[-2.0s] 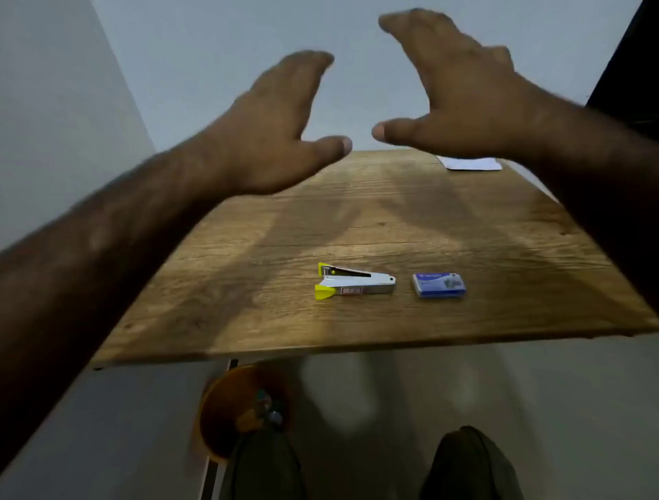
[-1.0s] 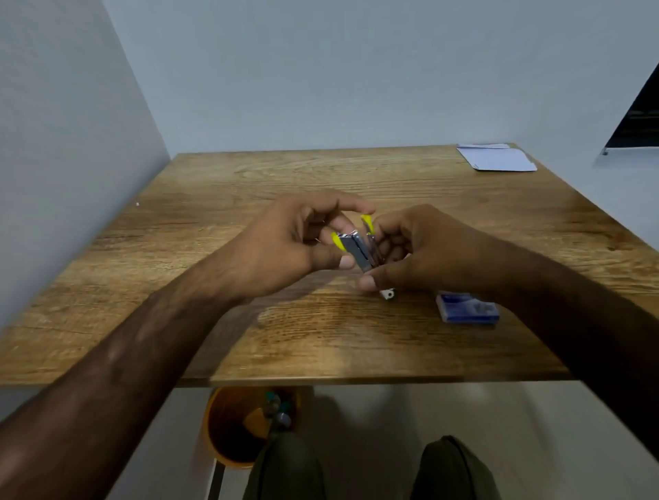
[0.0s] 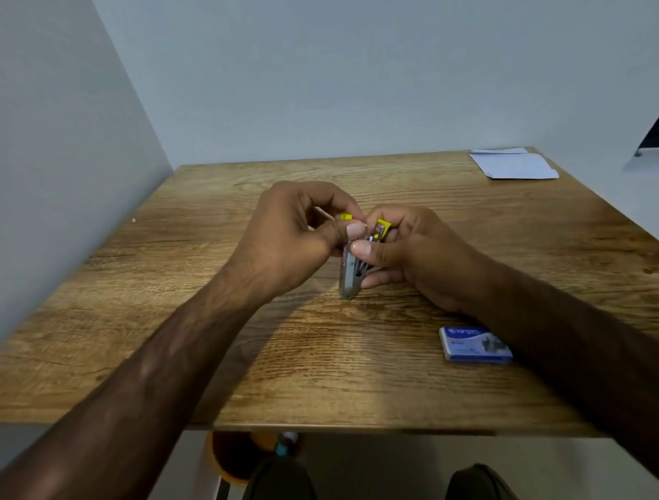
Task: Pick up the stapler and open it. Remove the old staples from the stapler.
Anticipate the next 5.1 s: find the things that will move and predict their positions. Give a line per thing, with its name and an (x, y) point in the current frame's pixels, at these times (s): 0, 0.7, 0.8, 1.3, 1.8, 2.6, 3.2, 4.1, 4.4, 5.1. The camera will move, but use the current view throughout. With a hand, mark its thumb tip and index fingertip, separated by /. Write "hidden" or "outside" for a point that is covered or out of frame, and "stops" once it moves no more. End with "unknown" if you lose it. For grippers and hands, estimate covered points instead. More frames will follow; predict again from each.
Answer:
silver stapler with yellow tips: (356, 258) (350, 280) (342, 279) (339, 280) (372, 268) (369, 269) (377, 271) (343, 281) (339, 281) (343, 273)
left hand: (359, 224)/(357, 220) (300, 264)/(291, 252) (290, 277)/(286, 258) (282, 297)/(293, 279) (380, 275)/(396, 251) (375, 272)/(371, 268) (374, 261)/(355, 267) (359, 256)/(363, 263) (333, 249)/(332, 276) (333, 266)/(362, 273)
right hand: (353, 250)/(356, 248) (372, 268)/(379, 254) (374, 281)/(383, 263) (387, 280)/(382, 264) (386, 283)/(388, 270) (382, 282)/(384, 270) (377, 283)/(377, 268) (377, 281)/(378, 267) (380, 281)/(377, 266) (380, 265)/(377, 248)

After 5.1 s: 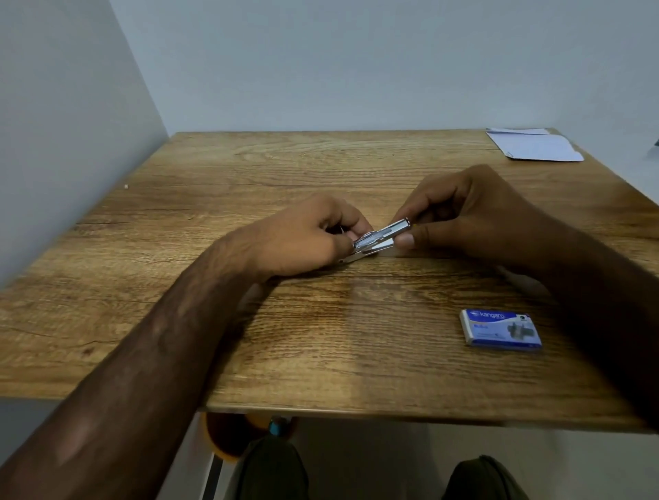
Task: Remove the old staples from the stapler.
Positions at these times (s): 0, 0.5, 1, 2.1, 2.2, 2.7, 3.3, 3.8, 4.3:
silver stapler with yellow tips: (358, 249) (362, 237) (367, 209) (381, 195) (362, 201) (364, 236) (371, 238) (361, 245) (329, 248)
old strip of staples: hidden hidden hidden (390, 234) hidden hidden hidden hidden (430, 228)
left hand: (346, 242)/(378, 250) (359, 228)/(375, 238) (361, 208)/(376, 210) (367, 202)/(394, 182) (368, 206)/(395, 195) (357, 241)/(372, 240) (358, 230)/(370, 234) (352, 232)/(358, 241) (379, 213)/(375, 199)
right hand: (399, 242)/(397, 224) (410, 195)/(406, 163) (415, 188)/(412, 143) (393, 233)/(365, 218) (397, 235)/(370, 221) (405, 238)/(377, 225) (414, 248)/(393, 224) (432, 231)/(422, 215) (438, 235)/(416, 219)

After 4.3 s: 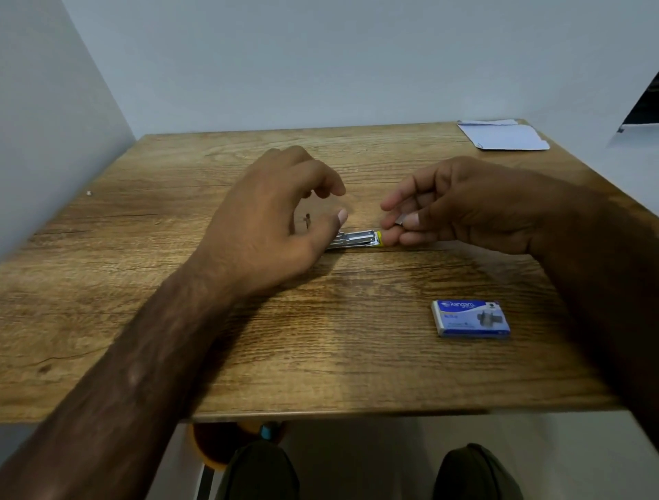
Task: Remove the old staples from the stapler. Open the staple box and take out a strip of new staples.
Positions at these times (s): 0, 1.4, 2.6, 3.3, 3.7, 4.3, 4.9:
left hand: (344, 208)/(340, 193) (450, 326)/(441, 280) (414, 334)/(426, 299) (411, 315)/(405, 309) (407, 316)/(421, 300) (411, 316)/(410, 312) (409, 309)/(422, 305)
right hand: (408, 227)/(385, 212) (571, 321)/(543, 276) (485, 338)/(459, 298) (482, 336)/(457, 295) (483, 335)/(457, 295) (484, 338)/(458, 297) (483, 340)/(459, 300)

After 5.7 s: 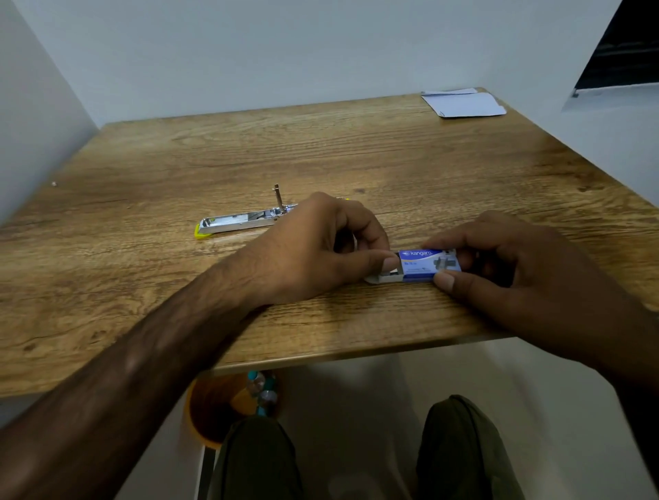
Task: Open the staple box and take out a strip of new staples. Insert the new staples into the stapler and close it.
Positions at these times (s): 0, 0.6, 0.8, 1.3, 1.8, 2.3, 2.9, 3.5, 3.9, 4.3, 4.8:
silver stapler with yellow tips: (271, 216) (271, 216) (271, 216) (271, 216) (271, 216) (265, 210) (265, 211) (267, 212) (272, 208) (274, 206) (305, 206)
new strip of staples: (391, 265) (371, 234) (367, 226) (362, 216) (325, 211) (296, 208) (295, 208) (298, 210) hidden hidden hidden
left hand: (395, 261)/(388, 261) (368, 214)/(367, 227) (367, 209)/(365, 216) (363, 201)/(355, 196) (208, 119)/(217, 141) (293, 213)/(287, 210) (293, 212)/(288, 210) (293, 211)/(289, 208) (292, 212)/(289, 211) (294, 212)/(291, 199) (309, 200)/(313, 197)
right hand: (442, 279)/(419, 246) (442, 280)/(419, 248) (440, 280)/(419, 248) (343, 236)/(353, 189) (306, 147)/(302, 138) (309, 205)/(295, 200) (308, 204)/(297, 201) (312, 208)/(297, 205) (353, 190)/(327, 196) (353, 204)/(329, 186) (335, 208)/(324, 202)

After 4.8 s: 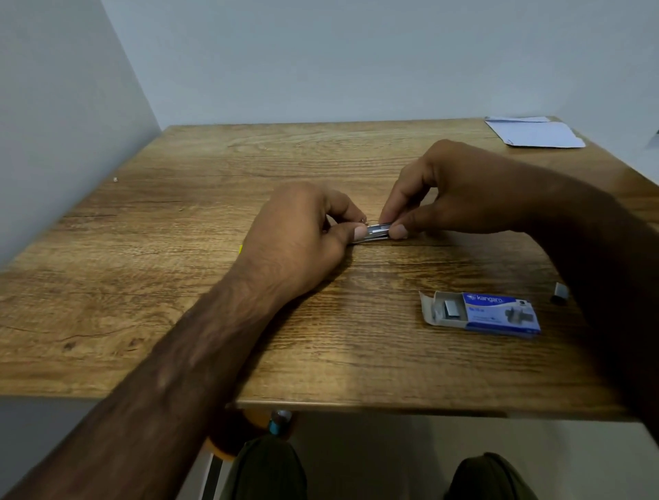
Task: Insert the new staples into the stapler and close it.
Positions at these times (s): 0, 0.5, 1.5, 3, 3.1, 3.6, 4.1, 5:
silver stapler with yellow tips: (369, 233) (374, 232) (363, 211) (363, 179) (366, 182) (366, 190) (365, 181) (374, 213)
left hand: (365, 222)/(368, 220) (370, 223)/(372, 219) (350, 210)/(353, 192) (360, 185)/(373, 187) (363, 189)/(377, 189) (371, 200)/(377, 215) (365, 185)/(372, 194) (369, 218)/(385, 199)
right hand: (391, 234)/(379, 226) (390, 233)/(379, 227) (385, 224)/(379, 218) (383, 154)/(379, 140) (381, 156)/(381, 145) (377, 165)/(377, 154) (378, 153)/(371, 137) (388, 239)/(371, 200)

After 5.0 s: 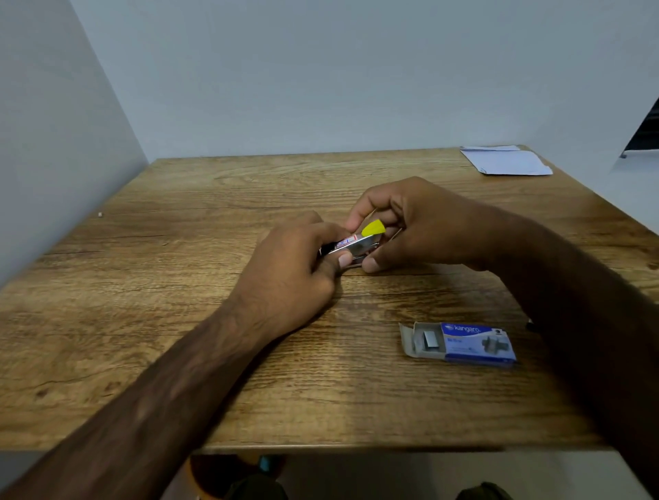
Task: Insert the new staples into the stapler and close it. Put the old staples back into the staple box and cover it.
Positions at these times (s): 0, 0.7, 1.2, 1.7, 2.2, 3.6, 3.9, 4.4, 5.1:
silver stapler with yellow tips: (353, 245) (340, 233) (318, 245) (311, 264) (312, 272) stops
left hand: (350, 250)/(364, 231) (353, 256)/(342, 226) (356, 266)/(318, 223) (344, 282)/(302, 256) (340, 269)/(294, 222) (427, 349)/(431, 331) (428, 350)/(429, 340) (455, 299)/(447, 302) (515, 190)/(505, 166)
right hand: (369, 269)/(351, 232) (347, 212)/(344, 195) (350, 279)/(319, 213) (346, 286)/(318, 219) (355, 269)/(335, 216) (460, 371)/(449, 333) (455, 362)/(445, 330) (487, 329)/(458, 294) (534, 188)/(521, 154)

